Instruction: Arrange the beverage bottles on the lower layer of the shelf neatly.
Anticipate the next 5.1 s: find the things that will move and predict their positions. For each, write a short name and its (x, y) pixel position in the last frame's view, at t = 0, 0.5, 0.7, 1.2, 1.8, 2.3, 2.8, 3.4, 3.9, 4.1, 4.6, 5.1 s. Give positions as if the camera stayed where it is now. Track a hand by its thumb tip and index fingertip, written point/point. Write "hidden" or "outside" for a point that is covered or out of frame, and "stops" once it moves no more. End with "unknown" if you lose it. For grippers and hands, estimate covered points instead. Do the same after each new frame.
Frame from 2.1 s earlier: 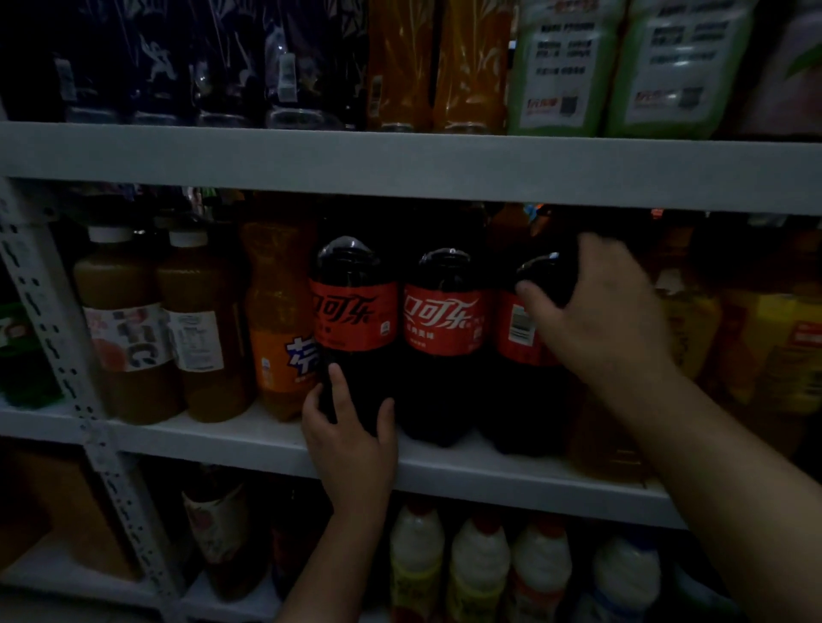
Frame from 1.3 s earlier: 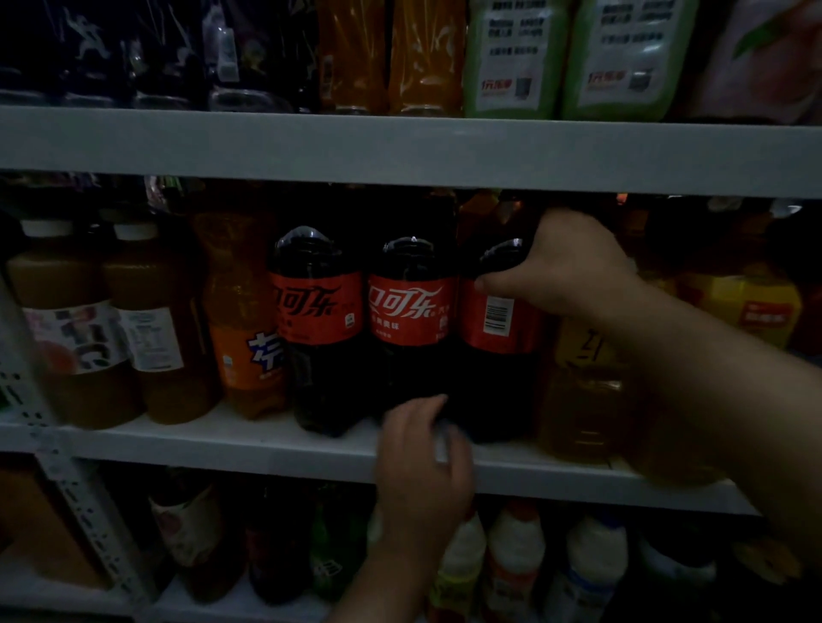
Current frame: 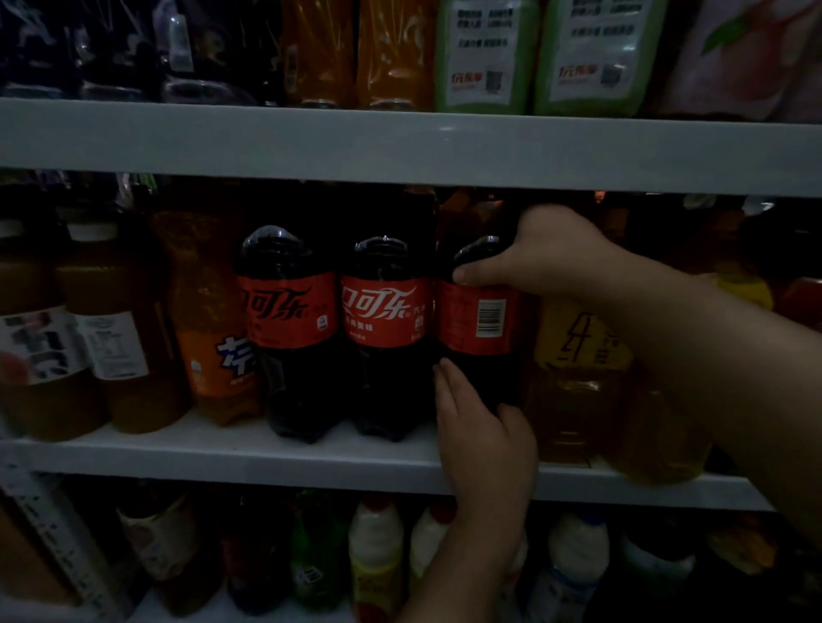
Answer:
large orange juice bottle with yellow and red label: (681, 366) (681, 366) (681, 366) (681, 366) (681, 366) (681, 366) (681, 366) (706, 342) (689, 341) (698, 343) (689, 350) (693, 345)
left hand: (500, 400)/(440, 352) (522, 368)/(432, 360) (531, 355)/(431, 354) (531, 372)/(430, 350) (516, 388)/(443, 359) (488, 388)/(427, 347) (494, 401)/(438, 355) (622, 438)/(601, 372) (545, 422)/(589, 380) (584, 435)/(584, 379) (608, 424)/(614, 366) (601, 432)/(603, 362)
right hand: (451, 275)/(485, 243) (452, 266)/(486, 246) (441, 257)/(490, 250) (467, 239)/(500, 246) (453, 236)/(491, 239) (453, 237)/(503, 245) (675, 430)/(757, 407) (621, 430)/(717, 396) (632, 433)/(697, 389) (720, 354)/(756, 341) (657, 300)/(724, 243) (717, 316)/(713, 242)

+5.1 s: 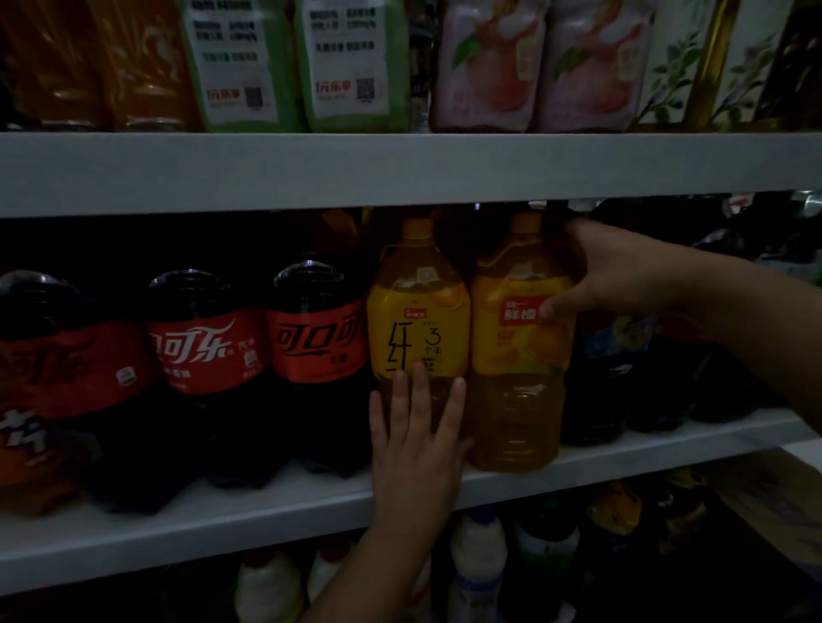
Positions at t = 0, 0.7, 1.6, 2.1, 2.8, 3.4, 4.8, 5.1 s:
orange Fanta bottle: (19, 443) (19, 443) outside outside outside outside outside outside
left hand: (466, 437)/(450, 369) (501, 463)/(468, 388) (11, 430)/outside (27, 414)/outside outside outside outside outside
right hand: (531, 313)/(524, 243) (508, 306)/(531, 233) outside outside outside outside outside outside

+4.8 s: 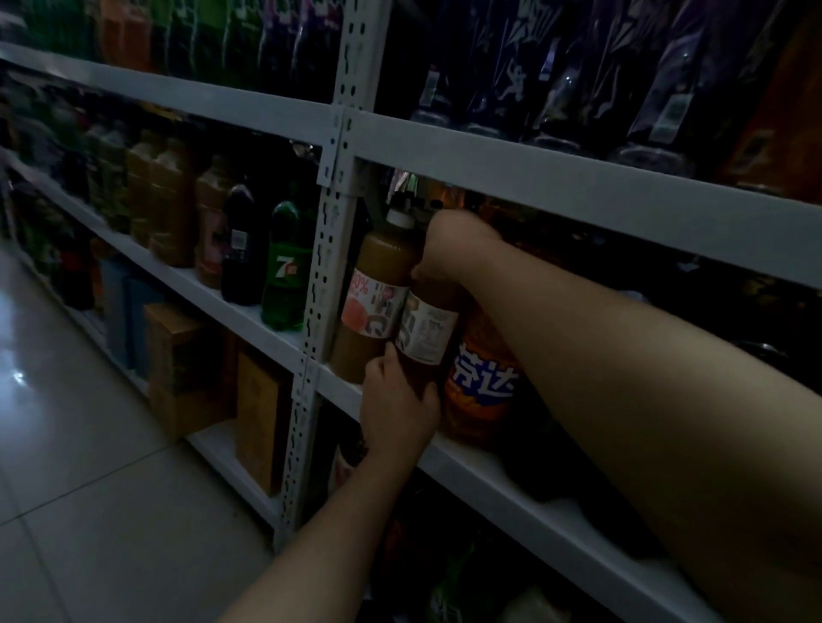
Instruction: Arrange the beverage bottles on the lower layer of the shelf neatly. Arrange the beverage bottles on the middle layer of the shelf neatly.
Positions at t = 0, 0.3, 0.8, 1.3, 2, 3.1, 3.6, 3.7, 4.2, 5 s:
NFC juice bottle with white cap: (429, 319) (430, 321) (431, 324) (430, 324) (431, 317) (439, 233) stops
purple sports drink bottle: (687, 83) (687, 83) (687, 83) (687, 83) (687, 83) (691, 54) (703, 94) (694, 95) (681, 109) (692, 84)
purple sports drink bottle: (578, 75) (578, 75) (578, 75) (578, 75) (578, 75) (578, 75) (578, 75) (599, 68) (599, 54) (610, 22)
left hand: (429, 378)/(385, 338) (432, 377)/(391, 336) (430, 385)/(391, 353) (431, 392)/(390, 347) (430, 384)/(393, 348) (769, 46)/(661, 48) (697, 62)/(664, 99) (658, 47)/(664, 38) (645, 12)/(588, 32) (617, 18)/(586, 38)
right hand: (409, 272)/(434, 247) (427, 268)/(441, 239) (426, 284)/(433, 256) (437, 290)/(436, 263) (443, 259)/(445, 233) (760, 199)/(744, 135) (708, 48)/(735, 62) (686, 57)/(712, 75) (659, 70)/(696, 96) (681, 44)/(723, 53)

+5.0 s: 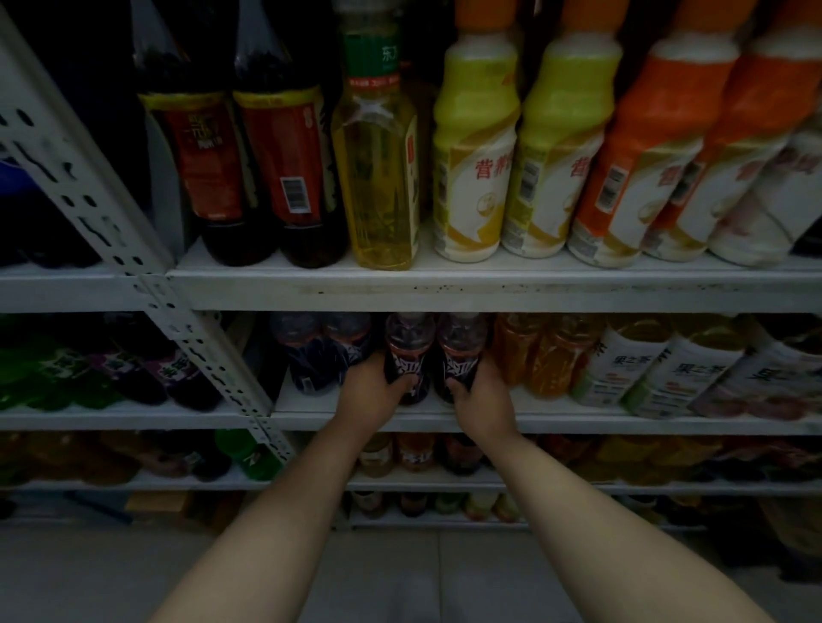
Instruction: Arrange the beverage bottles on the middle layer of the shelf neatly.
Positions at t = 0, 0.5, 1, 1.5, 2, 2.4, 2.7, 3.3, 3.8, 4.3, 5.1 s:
left hand: (414, 372)/(396, 349) (369, 341)/(325, 328) (358, 346)/(336, 344) (364, 368)/(351, 340) (344, 380)/(325, 363) (327, 340)/(289, 328) (325, 366)/(296, 331) (320, 364)/(297, 339) (322, 374)/(299, 348) (385, 411)/(382, 400) (544, 317)/(534, 303)
right hand: (451, 374)/(468, 344) (448, 400)/(472, 365) (456, 393)/(471, 367) (456, 398)/(470, 375) (455, 398)/(469, 376) (454, 404)/(472, 374) (456, 404)/(472, 376) (454, 382)/(470, 370) (450, 383)/(468, 360) (536, 392)/(552, 377) (579, 313)/(582, 315)

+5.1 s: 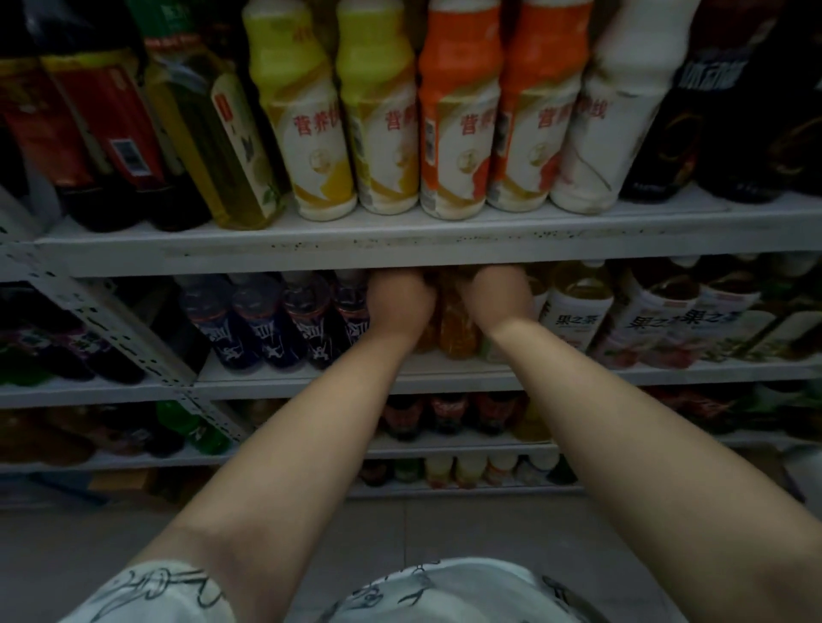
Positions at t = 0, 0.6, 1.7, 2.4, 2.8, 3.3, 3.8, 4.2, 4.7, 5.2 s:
orange sports drink bottle: (459, 316) (456, 321) (459, 319) (475, 327) stops
fruit tea bottle with green and white label: (514, 328) (514, 328) (514, 328) (525, 315) (526, 314) (529, 314) (524, 317) (529, 316) (530, 316) (536, 316)
fruit tea bottle with green and white label: (574, 312) (574, 312) (574, 312) (571, 317) (579, 317) (595, 318) (585, 318) (596, 316) (598, 314) (609, 312)
left hand: (425, 275)/(420, 263) (437, 284)/(416, 263) (421, 281)/(418, 276) (533, 321)/(527, 277) (545, 307)/(524, 259) (547, 302)/(531, 253) (529, 305)/(525, 264) (561, 299)/(530, 250) (543, 306)/(529, 255) (547, 304)/(525, 260)
right hand: (456, 269)/(465, 272) (444, 271)/(461, 259) (462, 279)/(467, 287) (571, 299)/(583, 282) (580, 295)/(581, 280) (582, 297)/(602, 296) (597, 300)/(593, 279) (598, 298)/(588, 260) (582, 297)/(580, 258) (602, 294)/(598, 266)

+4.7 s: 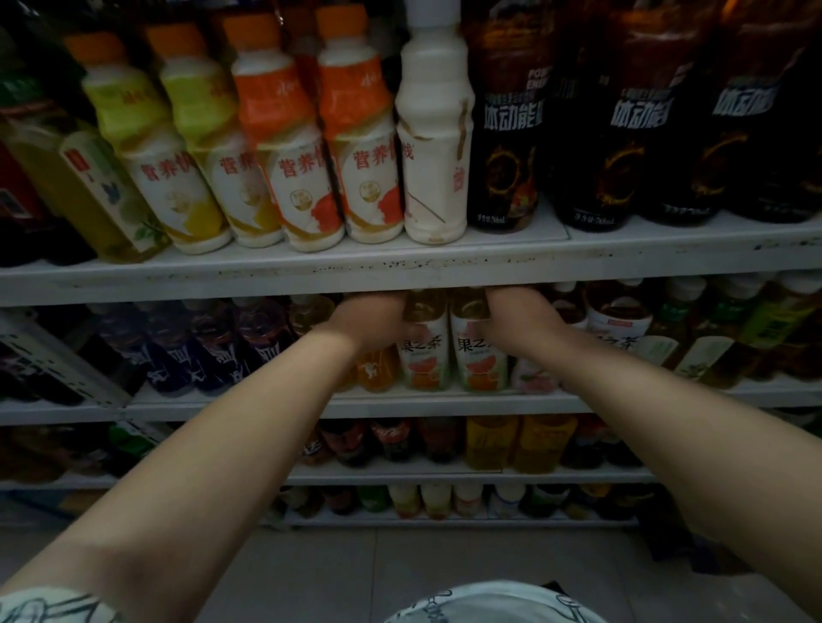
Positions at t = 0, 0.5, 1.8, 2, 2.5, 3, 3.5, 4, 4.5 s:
left hand: (428, 332)/(421, 282) (431, 330)/(415, 287) (557, 350)/(540, 272) (556, 344)/(536, 283) (550, 338)/(536, 267) (540, 332)/(534, 318) (420, 199)/(398, 177) (446, 212)/(422, 190) (402, 217)/(391, 159)
right hand: (466, 323)/(467, 285) (478, 320)/(479, 293) (607, 347)/(662, 326) (603, 299)/(647, 283) (607, 282)/(618, 294) (632, 280)/(632, 286) (598, 171)/(668, 117) (580, 188)/(650, 140) (419, 204)/(454, 173)

